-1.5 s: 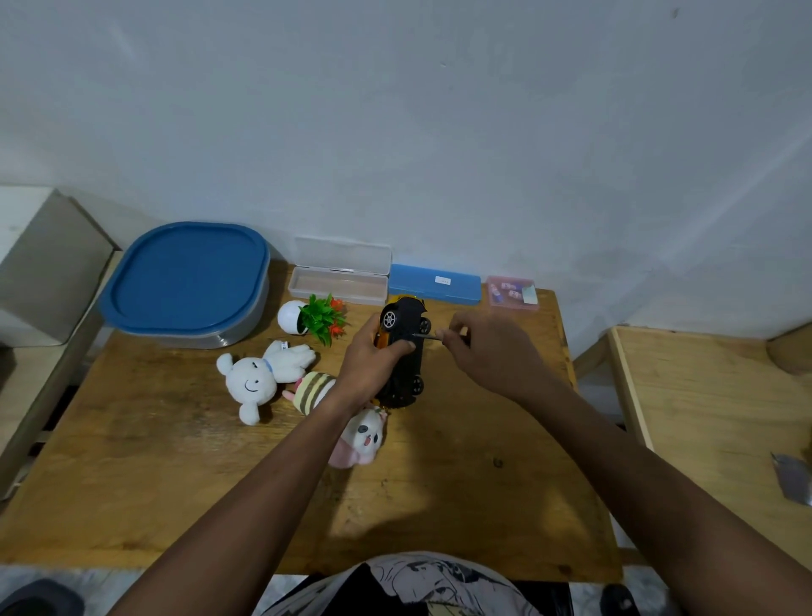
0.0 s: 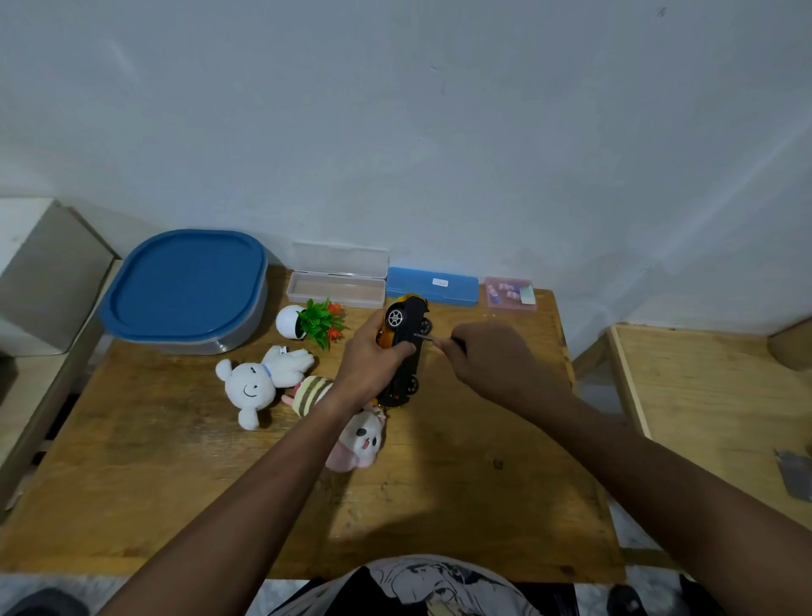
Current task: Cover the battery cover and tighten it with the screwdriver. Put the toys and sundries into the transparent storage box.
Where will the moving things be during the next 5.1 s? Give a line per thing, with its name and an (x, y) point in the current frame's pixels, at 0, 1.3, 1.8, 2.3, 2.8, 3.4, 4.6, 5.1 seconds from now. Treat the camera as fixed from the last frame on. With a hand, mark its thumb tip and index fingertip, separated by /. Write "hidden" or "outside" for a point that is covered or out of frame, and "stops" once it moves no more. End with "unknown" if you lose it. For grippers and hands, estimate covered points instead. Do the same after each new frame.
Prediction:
gold toy car: (401, 349) (401, 362) (403, 354) (402, 354) (408, 365) (419, 357) (445, 364) (433, 373)
small black screwdriver: (443, 340) (442, 346) (443, 346) (445, 343) (457, 363) (466, 352) (477, 355) (394, 291)
left hand: (412, 341)/(409, 311) (411, 352)/(406, 329) (414, 347)/(411, 319) (414, 345)/(410, 319) (419, 359)/(417, 329) (414, 348)/(428, 332) (469, 359)/(440, 338) (345, 291)/(342, 258)
right hand: (435, 334)/(457, 357) (433, 344)/(443, 344) (443, 332)/(446, 360) (440, 345)/(450, 342) (456, 349)/(452, 374) (462, 337)/(459, 361) (476, 364)/(466, 358) (399, 300)/(398, 293)

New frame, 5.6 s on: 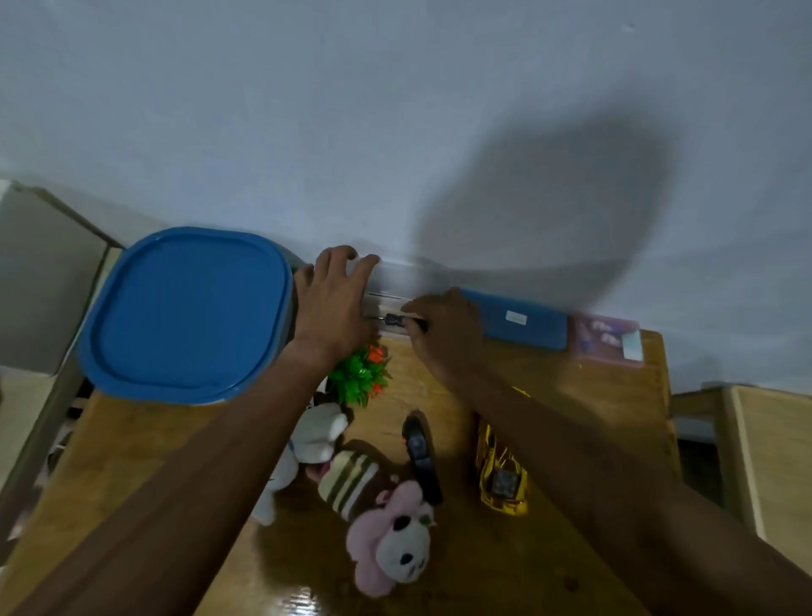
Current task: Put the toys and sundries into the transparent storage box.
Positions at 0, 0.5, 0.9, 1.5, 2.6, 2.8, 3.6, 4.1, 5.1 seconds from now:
clear hinged plastic case: (376, 309) (385, 313) (384, 312) (394, 298) (381, 299) stops
blue storage box lid: (185, 314) (185, 314) (185, 314) (185, 314) (194, 310) (195, 313) (155, 322) (95, 447) (132, 552)
left hand: (376, 328)/(371, 261) (385, 319)/(375, 305) (359, 319)/(368, 310) (369, 302)/(373, 289) (118, 319)/(83, 324) (125, 321)/(86, 319) (48, 322)/(44, 319) outside (178, 525)/(189, 474)
right hand: (410, 316)/(406, 309) (429, 329)/(424, 314) (428, 337)/(422, 332) (437, 327)/(425, 315) (242, 365)/(253, 376) (245, 361)/(265, 362) (210, 378)/(239, 396) (159, 521)/(182, 535) (272, 533)/(286, 518)

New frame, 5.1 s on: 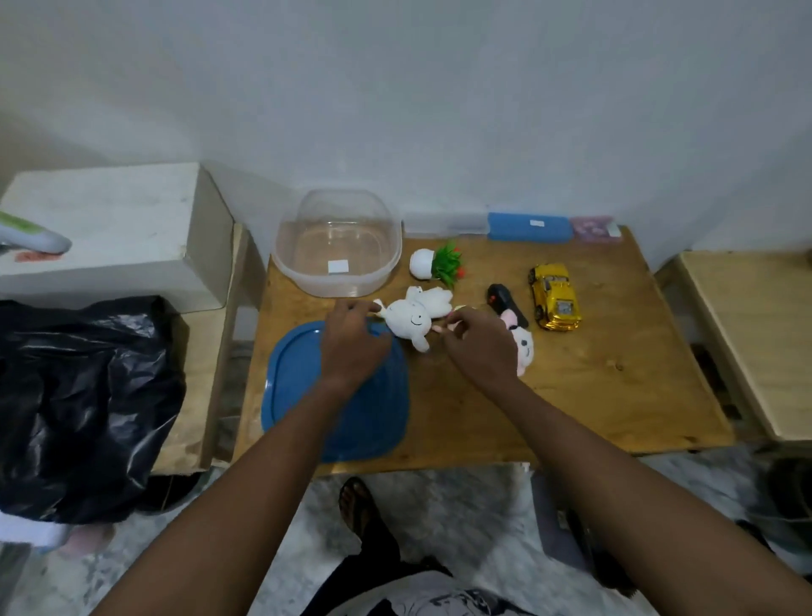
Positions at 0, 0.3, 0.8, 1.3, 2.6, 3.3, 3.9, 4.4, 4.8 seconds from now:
small artificial plant in white pot: (436, 264) (436, 264) (436, 264) (439, 255) (321, 240) (318, 240) (327, 248) stops
black handheld tool with red button: (506, 305) (506, 305) (500, 298) (512, 272) hidden (360, 217) (377, 225) stops
white plush toy: (416, 314) (416, 314) (416, 314) (416, 314) (416, 314) (416, 314) (418, 310) (427, 291) (344, 202)
pink plush toy with striped body: (510, 342) (510, 342) (510, 342) (510, 342) (510, 342) (510, 342) (492, 340) (502, 322) (433, 207)
left hand: (382, 341)/(376, 316) (444, 309)/(438, 287) (448, 287)/(433, 266) (430, 271)/(431, 249) (333, 248)/(311, 252) (333, 253)/(319, 253) (446, 333)/(414, 302) (448, 303)/(417, 281) (367, 215)/(338, 197)
right hand: (446, 327)/(449, 324) (493, 304)/(495, 298) (497, 300)/(499, 292) (510, 277)/(511, 266) (370, 232)/(372, 228) (367, 224)/(374, 214) (468, 344)/(462, 306) (474, 314)/(476, 279) (411, 185)/(424, 170)

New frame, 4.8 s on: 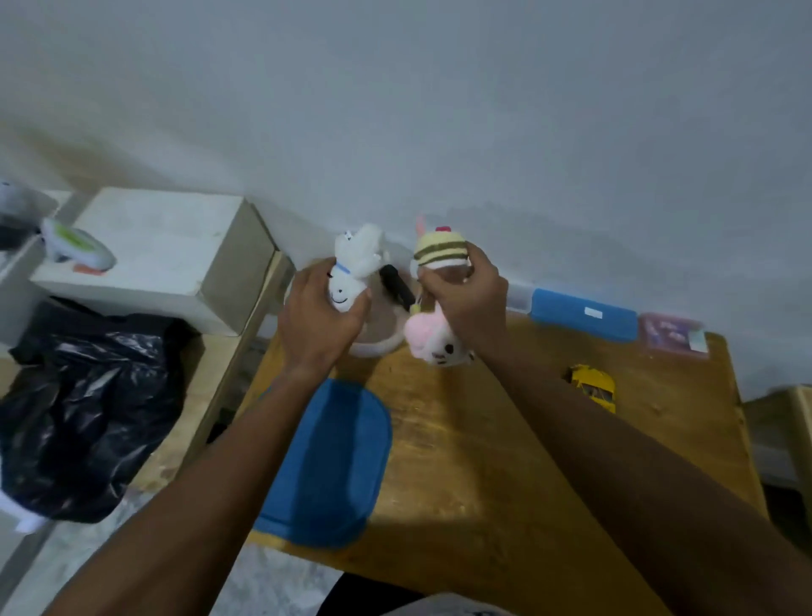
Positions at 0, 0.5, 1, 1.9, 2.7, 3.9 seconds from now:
blue storage box lid: (324, 462) (324, 462) (324, 462) (315, 459) (316, 387) (358, 290)
pink plush toy with striped body: (440, 298) (370, 305) (365, 303) (365, 312) (365, 312) hidden
left hand: (367, 293)/(343, 267) (339, 275)/(327, 250) (339, 276)/(329, 280) (285, 402)/(270, 379) (248, 361)/(247, 337) (306, 270)/(303, 252)
right hand: (422, 270)/(446, 250) (368, 287)/(382, 273) (359, 283)/(373, 272) (376, 412)/(386, 405) (382, 394)/(393, 386) (423, 271)/(429, 260)

